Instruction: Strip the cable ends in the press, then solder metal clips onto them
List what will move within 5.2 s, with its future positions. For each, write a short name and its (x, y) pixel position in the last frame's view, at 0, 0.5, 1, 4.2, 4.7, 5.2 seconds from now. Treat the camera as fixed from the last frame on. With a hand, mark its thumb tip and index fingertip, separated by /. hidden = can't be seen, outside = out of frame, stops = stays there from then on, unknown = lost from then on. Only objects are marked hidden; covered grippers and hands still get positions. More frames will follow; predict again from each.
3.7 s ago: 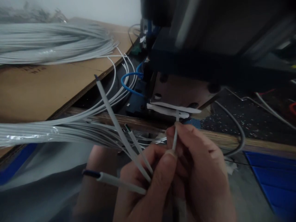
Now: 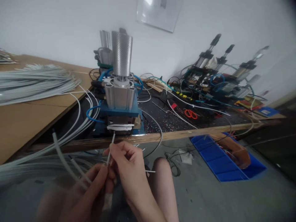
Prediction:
bunch of grey cable ends: (99, 176) (102, 168) (112, 161) (99, 182) (114, 168) (114, 164)
left hand: (109, 188)/(102, 174) (119, 154)/(119, 174) (128, 143)/(127, 155) unknown
right hand: (109, 142)/(106, 156) (107, 144)/(111, 154) (120, 135)/(124, 145) (111, 159)/(117, 168) (115, 149)/(117, 160) (121, 135)/(122, 146)

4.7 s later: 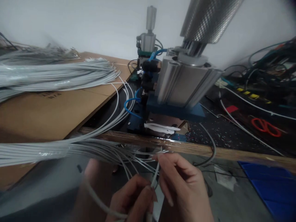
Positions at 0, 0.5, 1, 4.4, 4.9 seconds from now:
bunch of grey cable ends: (153, 182) (153, 177) (154, 171) (163, 205) (163, 186)
right hand: (156, 157)/(154, 169) (163, 139)/(162, 153) (162, 136)/(163, 145) (161, 187)/(178, 195) (167, 161)/(168, 182)

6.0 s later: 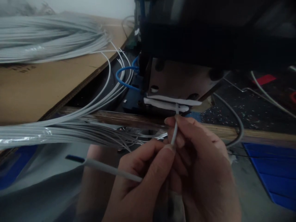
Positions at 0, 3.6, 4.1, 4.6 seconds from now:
bunch of grey cable ends: (170, 147) (165, 183) (167, 176) (171, 150)
right hand: (176, 115)/(173, 129) (172, 157)/(170, 182) (174, 151)/(171, 168) (170, 123)/(166, 137)

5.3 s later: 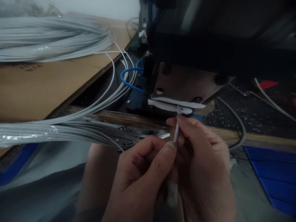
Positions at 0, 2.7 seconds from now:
bunch of long grey cable ends: (118, 91) (76, 99)
left hand: (180, 141)/(178, 169) (89, 100)/(94, 106)
right hand: (172, 111)/(171, 122) (74, 123)/(88, 126)

